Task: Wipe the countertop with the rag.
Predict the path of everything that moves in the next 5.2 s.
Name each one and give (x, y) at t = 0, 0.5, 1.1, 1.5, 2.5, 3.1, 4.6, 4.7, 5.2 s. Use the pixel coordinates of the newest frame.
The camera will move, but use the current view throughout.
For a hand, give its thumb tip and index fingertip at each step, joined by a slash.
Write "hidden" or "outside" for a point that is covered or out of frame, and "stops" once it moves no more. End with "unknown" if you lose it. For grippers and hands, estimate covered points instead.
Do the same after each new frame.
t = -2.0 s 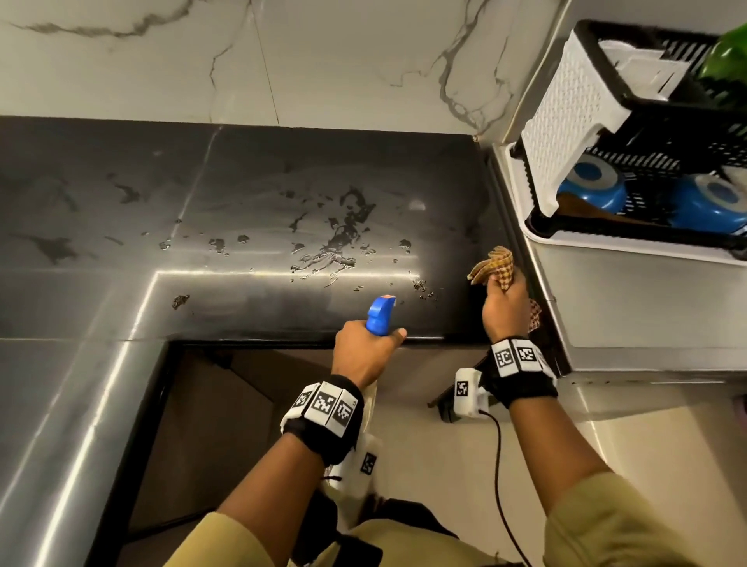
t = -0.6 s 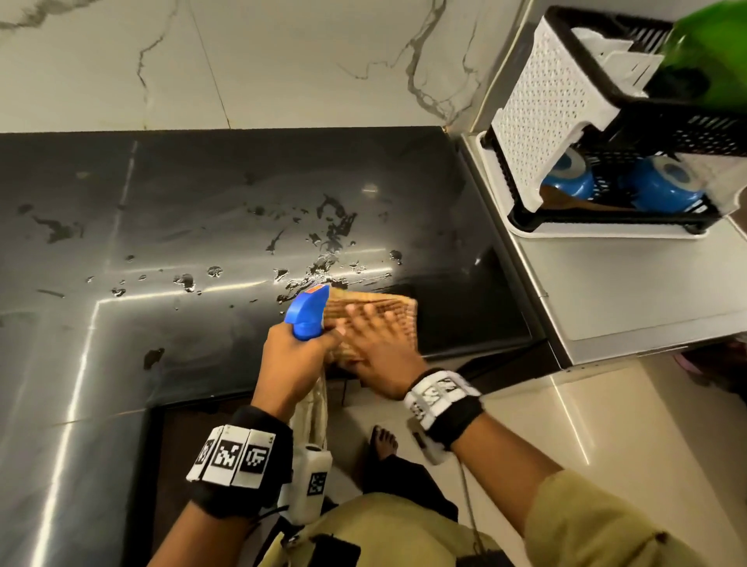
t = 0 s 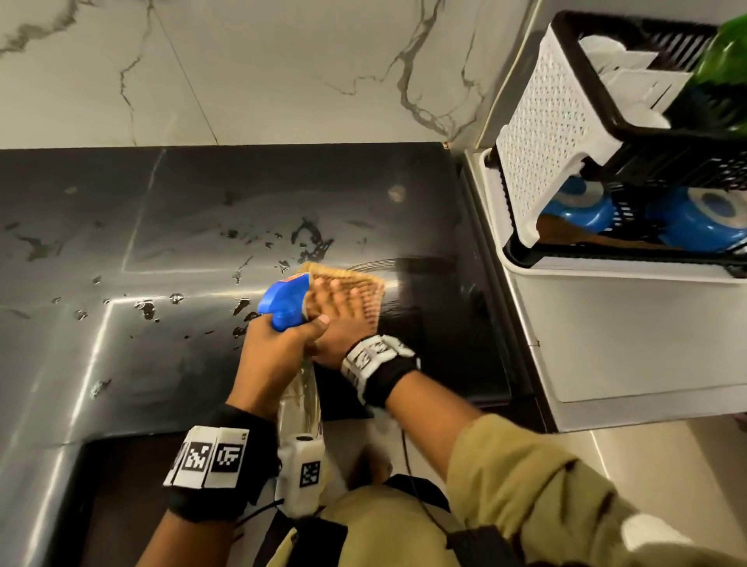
orange checkered rag: (344, 297) (469, 274) (317, 285) (446, 222) (363, 183) (441, 173) (338, 177) (300, 177) (291, 187)
clear spray bottle with blue nozzle: (298, 395) (305, 369) (249, 343) (202, 299) (211, 253) (208, 252) (113, 287) (103, 290) (73, 313)
left hand: (323, 318)/(321, 314) (323, 292)/(317, 297) (274, 268)/(274, 281) (235, 222)/(234, 243) (238, 193)/(234, 199) (231, 194)/(230, 196) (136, 207)/(139, 227) (127, 209)/(130, 229) (99, 239)/(105, 251)
right hand: (303, 341)/(307, 296) (433, 297)/(452, 266) (286, 330)/(285, 289) (412, 240)/(440, 220) (332, 205)/(350, 180) (411, 191)/(427, 171) (302, 187)/(322, 171) (270, 188)/(290, 170) (261, 201)/(275, 181)

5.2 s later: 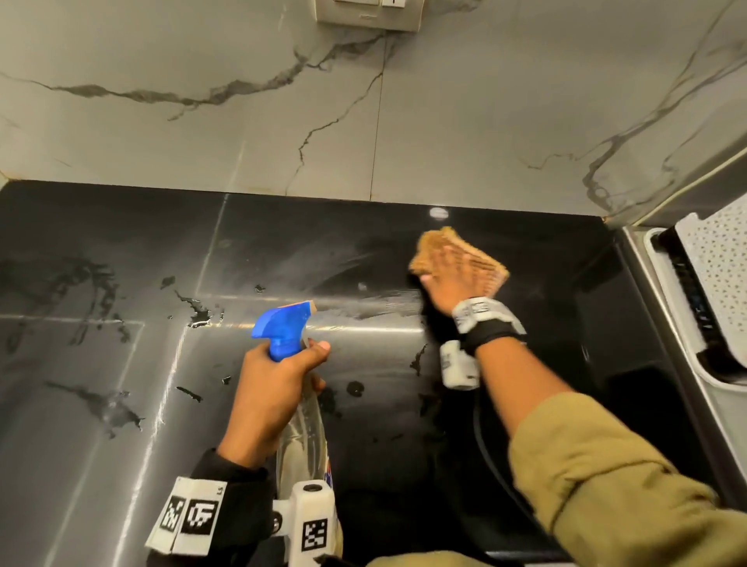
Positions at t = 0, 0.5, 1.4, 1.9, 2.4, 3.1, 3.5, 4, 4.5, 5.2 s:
orange checkered rag: (458, 261) (426, 225) (548, 320) (297, 342) (571, 409) (510, 517) (527, 520) (338, 506) (433, 456) (295, 323)
clear spray bottle with blue nozzle: (301, 435) (288, 448) (287, 501) (258, 550) outside outside outside outside outside outside
left hand: (325, 343)/(319, 351) (305, 359)/(302, 369) (310, 404)/(308, 404) (269, 446)/(268, 443) (259, 560)/(258, 564) outside outside outside outside outside
right hand: (425, 274)/(434, 249) (402, 224)/(416, 213) (503, 321)/(530, 303) (268, 391)/(267, 343) (515, 409)/(543, 382) (446, 536)/(463, 480) (473, 522)/(508, 482) (296, 554)/(305, 488) (396, 485)/(408, 432) (283, 372)/(270, 330)

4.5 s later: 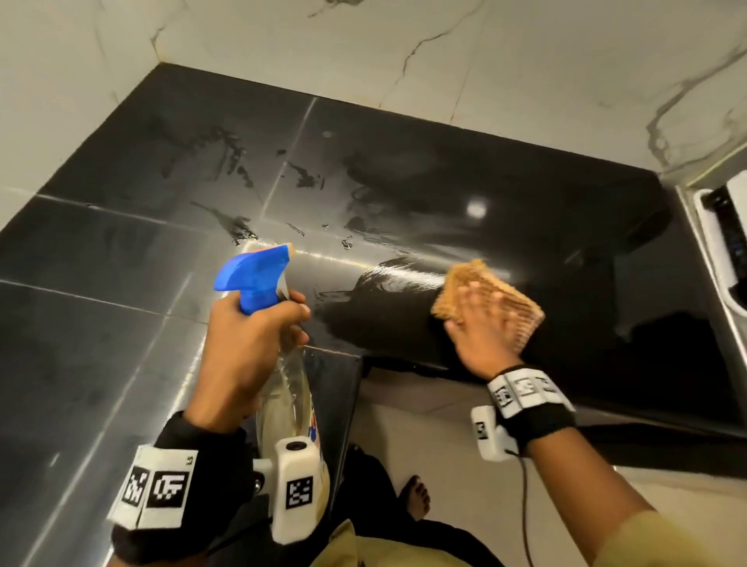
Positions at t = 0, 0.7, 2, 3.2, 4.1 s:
orange checkered rag: (487, 304) (384, 194) (423, 294) (422, 127) (550, 150)
clear spray bottle with blue nozzle: (284, 388) (288, 419) (386, 282) (401, 278) (408, 285)
left hand: (302, 307)/(302, 301) (275, 330)/(265, 314) (365, 230)/(362, 221) (384, 225)/(375, 221) (395, 228)/(389, 221)
right hand: (453, 321)/(467, 289) (368, 231)/(360, 200) (460, 320)/(420, 313) (421, 158)/(406, 135) (523, 147)/(531, 144)

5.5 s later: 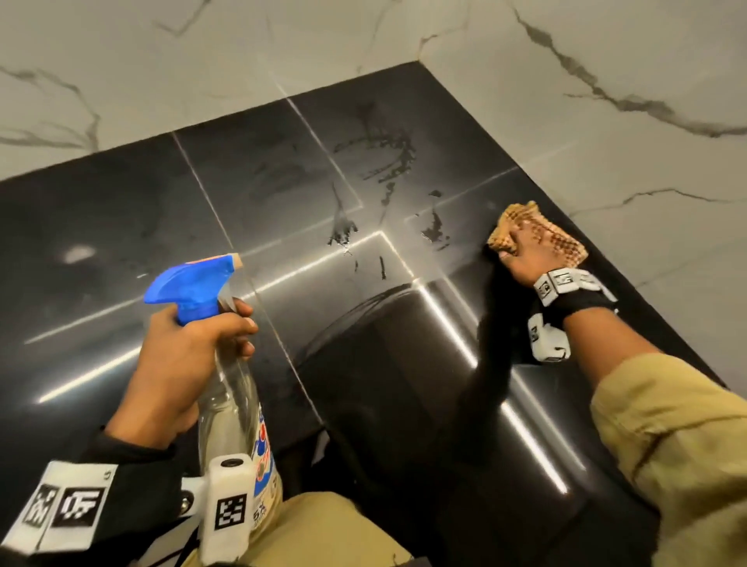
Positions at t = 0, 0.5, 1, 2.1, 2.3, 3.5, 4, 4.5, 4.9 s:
orange checkered rag: (536, 235) (299, 359) (423, 254) (347, 263) (330, 303) (460, 235) (297, 358) (196, 183) (249, 298)
clear spray bottle with blue nozzle: (231, 409) (218, 389) (133, 400) (227, 357) (263, 346) (227, 368) (157, 374) (78, 401) (107, 373)
left hand: (251, 324)/(248, 317) (239, 300)/(236, 294) (161, 309)/(160, 300) (251, 278)/(251, 271) (292, 273)/(291, 266) (255, 287)/(254, 282) (171, 294)/(166, 285) (89, 307)/(83, 301) (114, 286)/(110, 280)
right hand: (494, 254)/(504, 236) (285, 415)/(257, 375) (388, 288)/(394, 250) (348, 316)/(340, 270) (336, 364)/(308, 322) (421, 267)/(424, 242) (309, 422)/(284, 397) (186, 228)/(175, 205) (260, 346)/(245, 324)

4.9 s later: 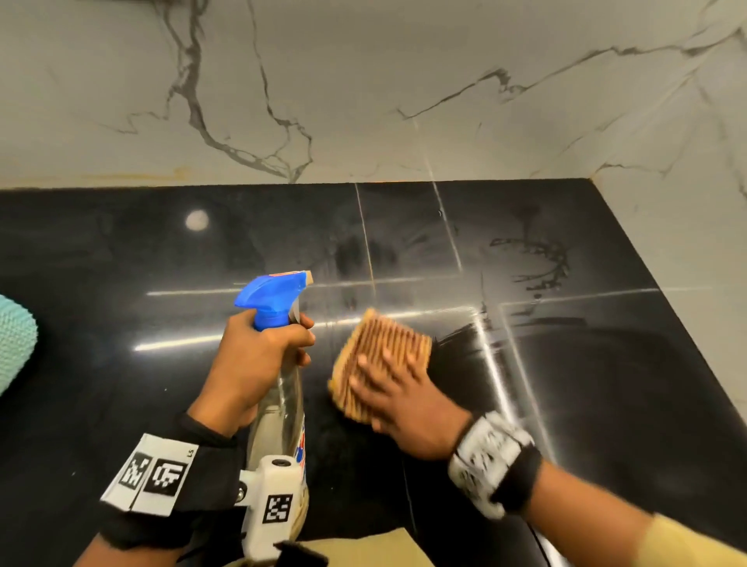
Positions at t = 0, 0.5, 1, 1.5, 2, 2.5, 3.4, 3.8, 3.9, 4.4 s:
orange checkered rag: (379, 362) (371, 302) (637, 309) (418, 372) (660, 305) (678, 372) (528, 196) (363, 203) (331, 215) (575, 212)
clear spray bottle with blue nozzle: (278, 415) (318, 423) (320, 429) (379, 394) (397, 402) (386, 390) (388, 362) (374, 369) (369, 367) (352, 367)
left hand: (308, 334)/(307, 327) (350, 347)/(348, 343) (352, 350)/(353, 342) (415, 333)/(420, 324) (428, 338)/(433, 333) (414, 334)/(419, 326) (418, 317)/(404, 315) (400, 323)/(393, 317) (394, 320)/(388, 313) (377, 319)/(376, 310)
right hand: (378, 418)/(364, 383) (339, 354)/(332, 314) (599, 304)/(602, 297) (408, 429)/(390, 383) (624, 311)/(636, 293) (638, 388)/(648, 358) (500, 207)/(506, 190) (352, 236)/(342, 213) (321, 253)/(307, 230) (519, 197)/(520, 203)

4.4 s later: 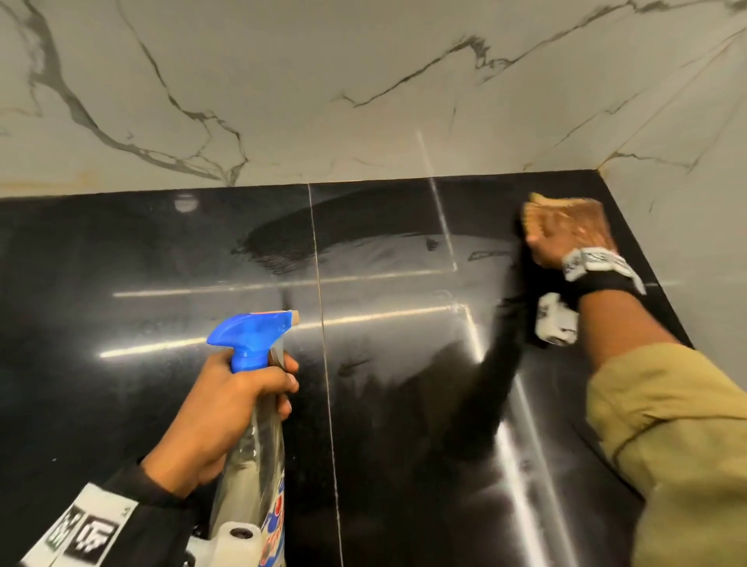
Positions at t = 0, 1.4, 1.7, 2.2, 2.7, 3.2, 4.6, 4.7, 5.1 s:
orange checkered rag: (568, 224) (525, 290) (341, 393) (305, 253) (320, 418) (285, 251) (589, 179) (593, 189) (642, 286)
clear spray bottle with blue nozzle: (252, 462) (267, 477) (249, 497) (192, 514) (188, 493) (195, 488) (411, 373) (415, 375) (362, 412)
left hand: (296, 386)/(294, 375) (309, 390)/(313, 379) (281, 397)/(285, 388) (229, 406)/(225, 397) (226, 393)/(227, 383) (240, 392)/(240, 383) (447, 319)/(441, 307) (457, 312)/(454, 302) (398, 336)/(401, 324)
right hand: (498, 205)/(502, 210) (495, 316)/(502, 281) (332, 467)/(308, 417) (289, 306)/(281, 266) (323, 518)/(303, 453) (267, 309)/(260, 268) (569, 174)/(575, 172) (565, 180)/(582, 175) (598, 292)/(625, 273)

